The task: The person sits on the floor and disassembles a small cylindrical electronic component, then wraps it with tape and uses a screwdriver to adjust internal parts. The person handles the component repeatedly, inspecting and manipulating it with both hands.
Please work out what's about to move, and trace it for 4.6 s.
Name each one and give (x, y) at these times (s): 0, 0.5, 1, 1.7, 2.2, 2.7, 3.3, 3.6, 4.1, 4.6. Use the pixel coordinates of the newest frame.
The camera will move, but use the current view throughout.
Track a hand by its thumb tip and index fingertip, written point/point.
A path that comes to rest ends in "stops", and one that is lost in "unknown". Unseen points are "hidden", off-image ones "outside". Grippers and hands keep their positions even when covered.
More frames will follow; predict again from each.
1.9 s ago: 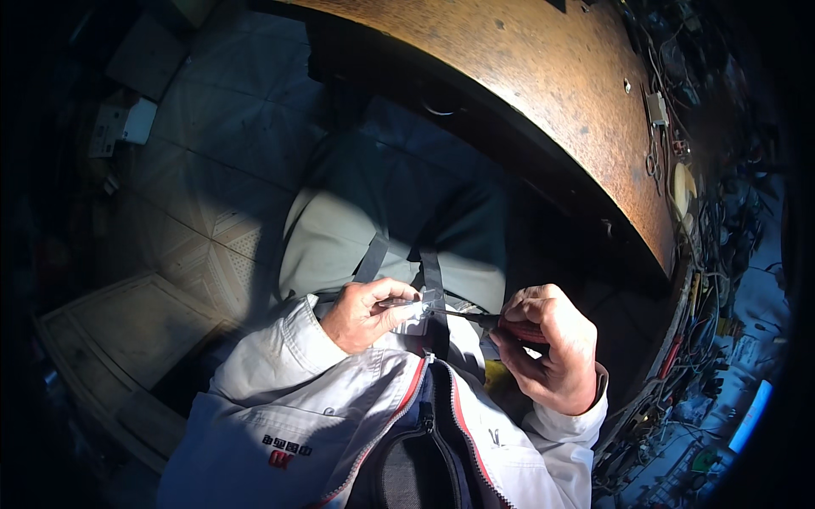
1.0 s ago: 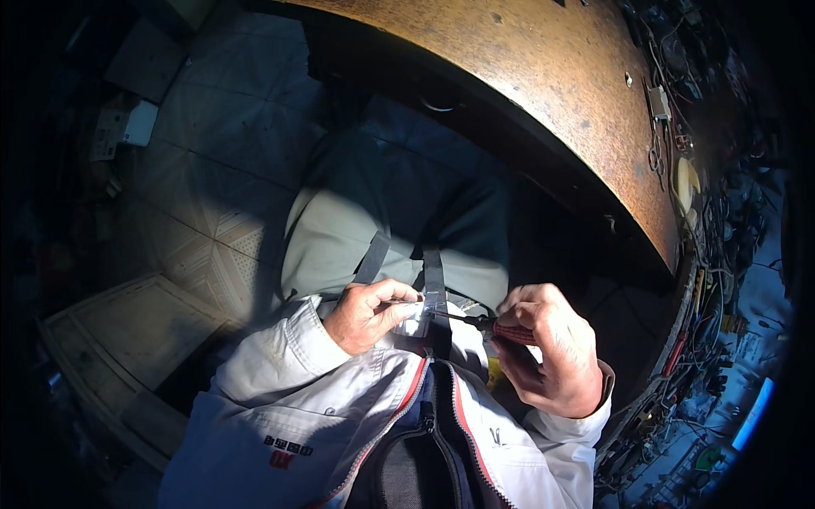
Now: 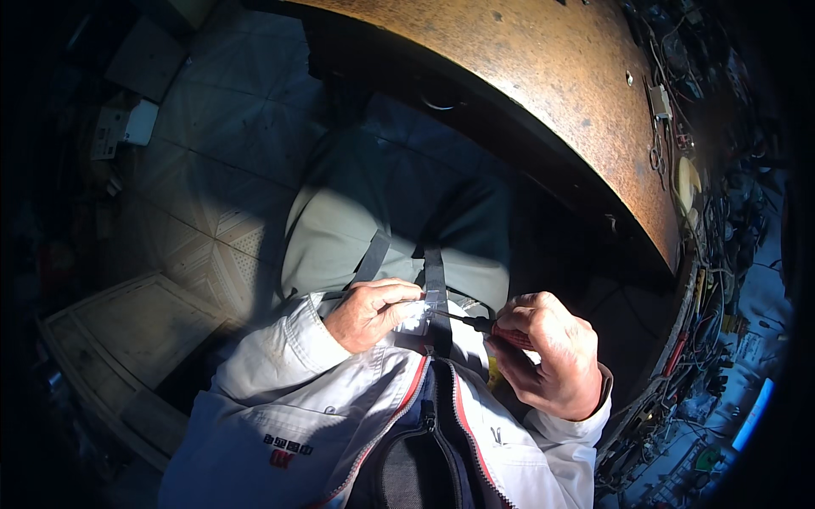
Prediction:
red-handled screwdriver: (495, 330) (494, 330) (490, 336) (497, 325) (497, 323) (497, 322) (497, 320) (496, 321) (504, 317) (494, 296)
right hand: (492, 344)/(505, 327) (494, 346)/(504, 325) (476, 350)/(499, 337) (484, 334)/(509, 320) (503, 338)/(505, 333) (479, 330)/(512, 316) (483, 334)/(507, 305) (481, 335)/(502, 306) (470, 305)/(508, 301) (471, 303)/(493, 278)

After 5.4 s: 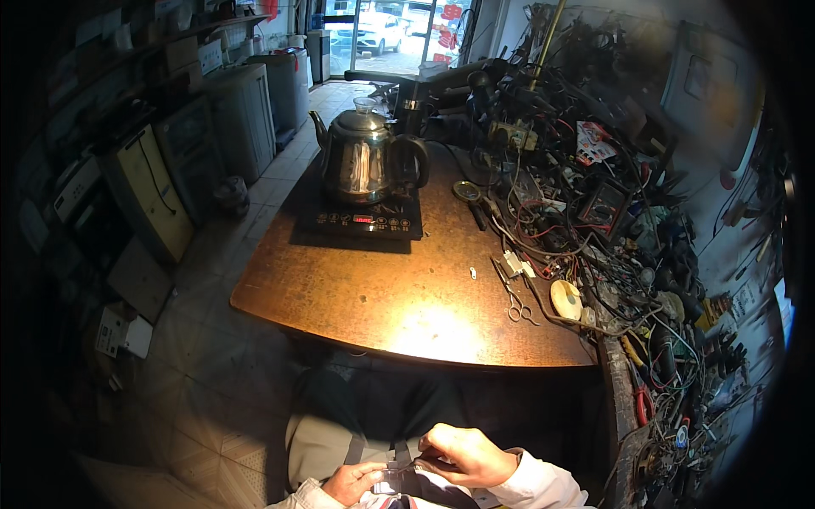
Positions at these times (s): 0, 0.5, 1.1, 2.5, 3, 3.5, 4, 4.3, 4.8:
round silver LED spotlight with finned heat sink: hidden (387, 479) (386, 478) (400, 464) (403, 465) (393, 454) (327, 430) (322, 434) (326, 459)
red-handled screwdriver: (430, 457) (430, 454) (417, 457) (467, 458) (467, 464) (471, 447) (480, 445) (507, 440) (461, 315)
right hand: (413, 458)/(431, 447) (411, 461)/(432, 450) (421, 453)/(410, 462) (499, 471)/(484, 477) (496, 486)/(478, 485) (497, 444)/(492, 458) (513, 437)/(493, 451) (521, 455)/(507, 450) (415, 352)/(441, 329)

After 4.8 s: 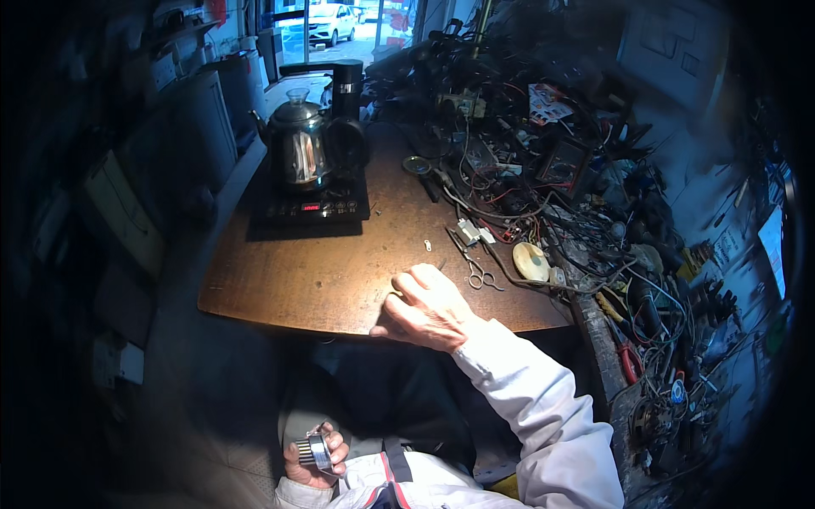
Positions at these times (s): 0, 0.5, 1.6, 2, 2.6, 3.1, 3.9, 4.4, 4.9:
round silver LED spotlight with finned heat sink: (315, 450) (314, 441) (210, 318) (122, 338) (87, 315) (44, 361) hidden hidden hidden
red-handled screwdriver: (414, 288) (433, 259) (456, 257) (456, 257) hidden hidden hidden hidden hidden
left hand: (281, 442)/(324, 427) (294, 419)/(324, 423) (177, 285)/(256, 298) (91, 335)/(135, 320) (80, 304)/(78, 298) unknown
right hand: (377, 331)/(399, 305) (391, 285)/(399, 268) (360, 331)/(360, 293) (204, 320)/(204, 308) (88, 316)/(100, 332) unknown

